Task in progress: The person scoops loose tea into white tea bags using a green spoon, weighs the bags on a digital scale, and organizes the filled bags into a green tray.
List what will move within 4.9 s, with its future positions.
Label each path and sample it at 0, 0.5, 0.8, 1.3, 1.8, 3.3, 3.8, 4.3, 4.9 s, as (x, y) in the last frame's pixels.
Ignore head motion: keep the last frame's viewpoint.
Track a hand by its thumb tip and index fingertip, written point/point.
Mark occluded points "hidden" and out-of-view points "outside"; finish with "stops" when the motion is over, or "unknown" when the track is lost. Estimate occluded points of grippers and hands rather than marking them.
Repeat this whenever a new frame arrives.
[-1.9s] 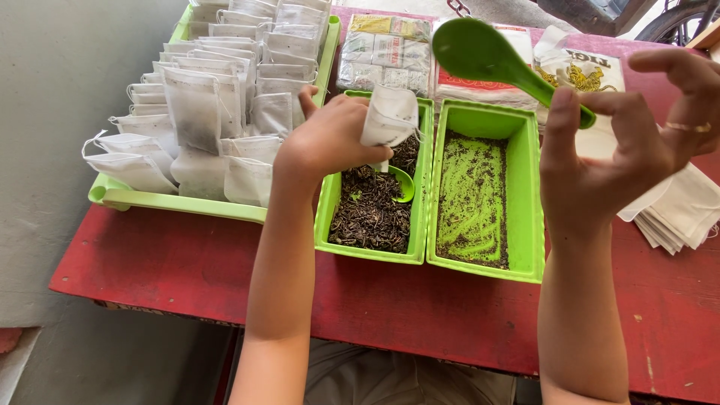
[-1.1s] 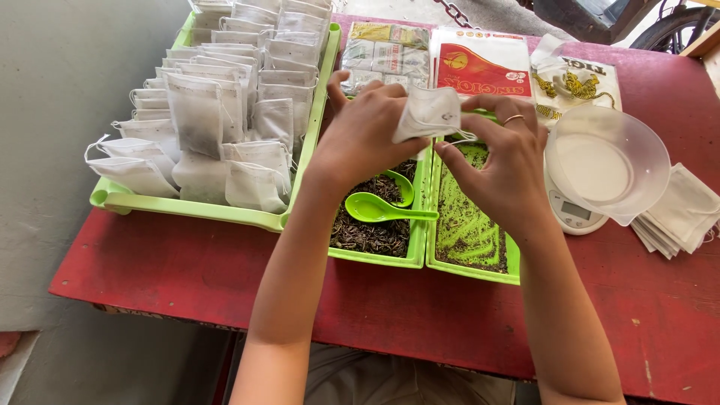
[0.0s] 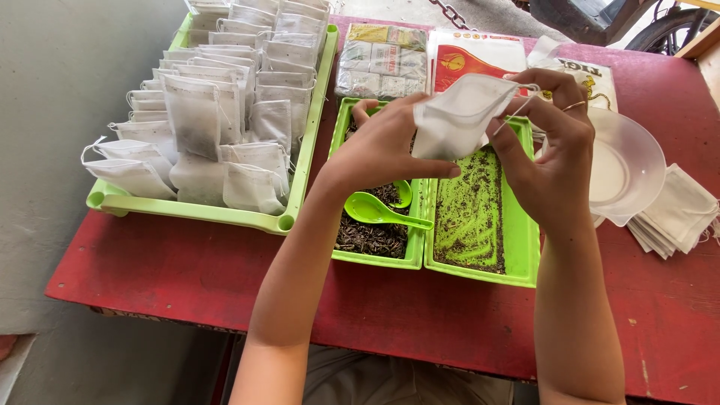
white drawstring tea bag: (461, 117) (462, 93) (467, 90) (490, 80) (478, 97) (481, 136) (448, 126) (458, 146) (455, 141)
left hand: (459, 172)/(449, 130) (446, 147)/(440, 130) (448, 135)/(450, 128) (462, 141)/(464, 130) (466, 144)/(452, 140) (474, 126)/(443, 112) (443, 105)/(437, 102) (466, 136)/(449, 122) (460, 202)/(462, 145)
right hand: (494, 122)/(493, 112) (472, 132)/(482, 111) (470, 130)/(479, 125) (483, 117)/(496, 111) (473, 148)/(469, 128) (467, 122)/(493, 123) (498, 132)/(483, 104) (471, 124)/(494, 131) (478, 137)/(498, 134)

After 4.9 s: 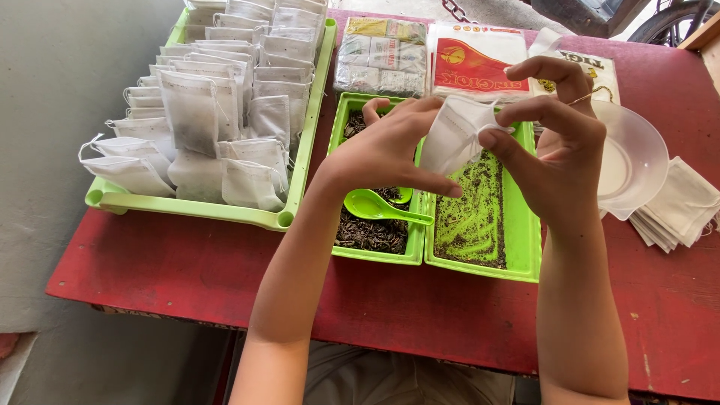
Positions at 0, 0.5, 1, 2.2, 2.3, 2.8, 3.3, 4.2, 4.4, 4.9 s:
green plastic spoon: (382, 208) (382, 208) (384, 195) (414, 186) (422, 179) (495, 122) (470, 99) (389, 213) stops
white drawstring tea bag: (456, 135) (408, 108) (412, 105) (405, 109) (393, 107) (387, 140) (402, 137) (408, 76) (440, 96) (471, 99)
left hand: (461, 197)/(463, 140) (413, 149)/(392, 146) (414, 143)/(391, 137) (400, 144)/(391, 130) (390, 141)/(381, 124) (375, 170)/(367, 155) (415, 171)/(394, 162) (419, 77)/(412, 98) (455, 97)/(460, 96) (475, 161)/(451, 114)
right hand: (479, 131)/(499, 127) (420, 202)/(417, 179) (411, 190)/(419, 183) (428, 170)/(436, 170) (441, 159)/(449, 165) (550, 105)/(548, 106) (520, 112)/(516, 96) (434, 161)/(442, 152) (435, 151)/(452, 131) (503, 127)/(506, 122)

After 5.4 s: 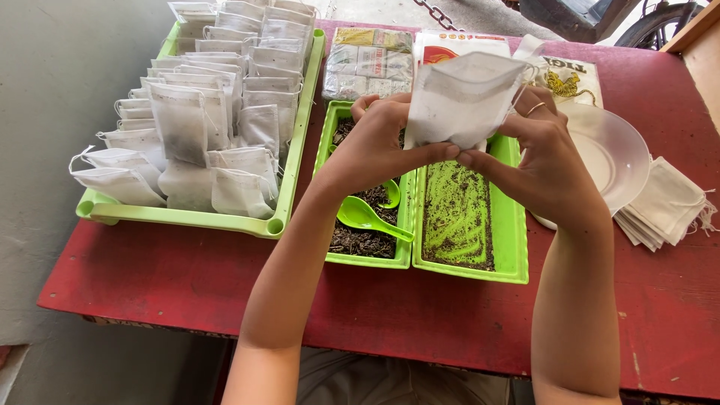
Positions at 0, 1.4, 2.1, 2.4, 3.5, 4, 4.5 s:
white drawstring tea bag: (462, 102) (479, 112) (552, 93) (596, 111) (585, 127) (585, 127) (594, 130)
left hand: (457, 153)/(440, 150) (453, 148)/(449, 138) (516, 91)/(512, 96) (563, 101)/(558, 105) (536, 107)/(531, 89) (572, 117)/(560, 108) (579, 112)/(572, 111)
right hand: (460, 159)/(467, 136) (485, 129)/(480, 128) (570, 96)/(582, 92) (624, 111)/(637, 106) (660, 151)/(658, 143) (619, 131)/(616, 127) (621, 132)/(629, 131)

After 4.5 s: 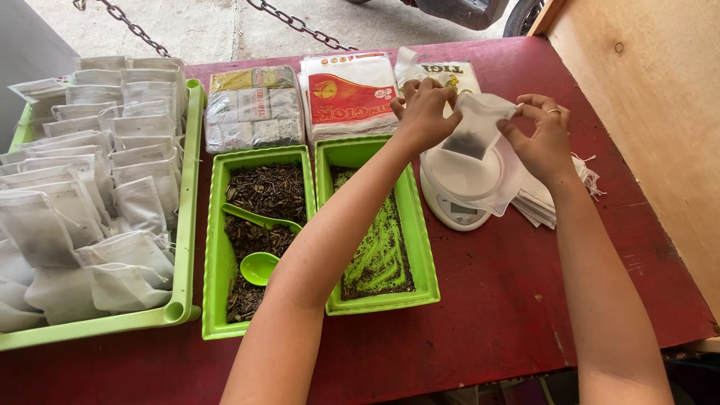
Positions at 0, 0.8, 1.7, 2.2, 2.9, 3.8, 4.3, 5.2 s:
white drawstring tea bag: (477, 126) (247, 123) (29, 253) (37, 245) stops
white drawstring tea bag: (540, 189) (540, 189) (540, 189) (540, 189) (540, 189) (540, 189) (572, 182) (588, 150)
left hand: (459, 112)/(455, 111) (221, 104)/(214, 102) (5, 241)/(12, 232) (43, 180)/(26, 156) (450, 124)/(442, 123) (524, 188)/(517, 176) (543, 195)/(539, 157) (555, 180)/(539, 147)
right hand: (499, 124)/(507, 121) (284, 107)/(291, 99) (71, 225)/(77, 225) (146, 178)/(142, 164) (473, 114)/(465, 108) (551, 180)/(551, 176) (578, 156)/(579, 153) (618, 130)/(614, 131)

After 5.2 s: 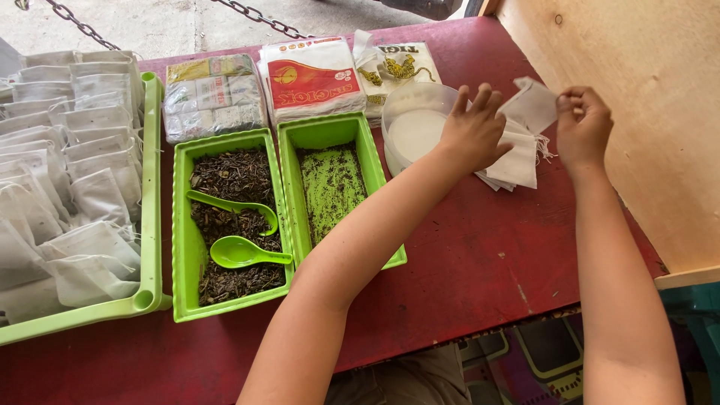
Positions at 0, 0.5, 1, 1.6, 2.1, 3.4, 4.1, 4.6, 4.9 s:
white drawstring tea bag: (529, 108) (385, 71) (241, 131) (252, 178) (231, 166) (228, 153) (222, 140) (231, 143) (223, 146)
left hand: (511, 149)/(495, 119) (367, 36)/(339, 8) (249, 110)/(244, 93) (277, 148)/(247, 150) (253, 147)/(235, 141) (252, 145)/(232, 124) (244, 153)/(233, 151) (229, 150)/(220, 152) (236, 142)/(230, 136)
right hand: (563, 96)/(559, 98) (426, 48)/(423, 44) (267, 107)/(264, 79) (256, 144)/(283, 138) (262, 142)/(266, 133) (264, 142)/(267, 132) (264, 142)/(265, 125) (267, 136)/(273, 128) (259, 147)/(257, 126)

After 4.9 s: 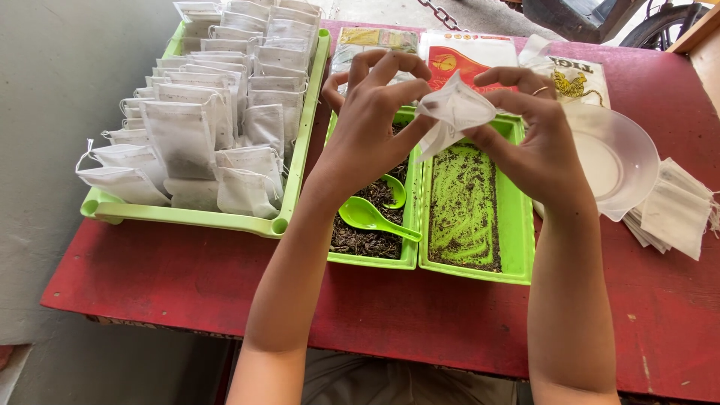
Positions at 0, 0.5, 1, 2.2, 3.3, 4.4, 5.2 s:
green plastic spoon: (375, 218) (375, 218) (375, 218) (372, 217) (397, 217) (432, 172) (458, 119)
white drawstring tea bag: (453, 114) (458, 107) (467, 117) (386, 103) (388, 107) (379, 114) (406, 142)
left hand: (441, 114)/(432, 107) (440, 86)/(425, 103) (456, 162)/(451, 146) (366, 124)/(366, 92) (370, 121)/(368, 93) (358, 135)/(359, 112) (401, 183)/(378, 168)
right hand: (460, 125)/(461, 104) (467, 133)/(468, 105) (481, 107)/(487, 99) (401, 246)/(410, 228) (414, 217)/(417, 219) (460, 144)/(467, 143) (491, 115)/(491, 113)

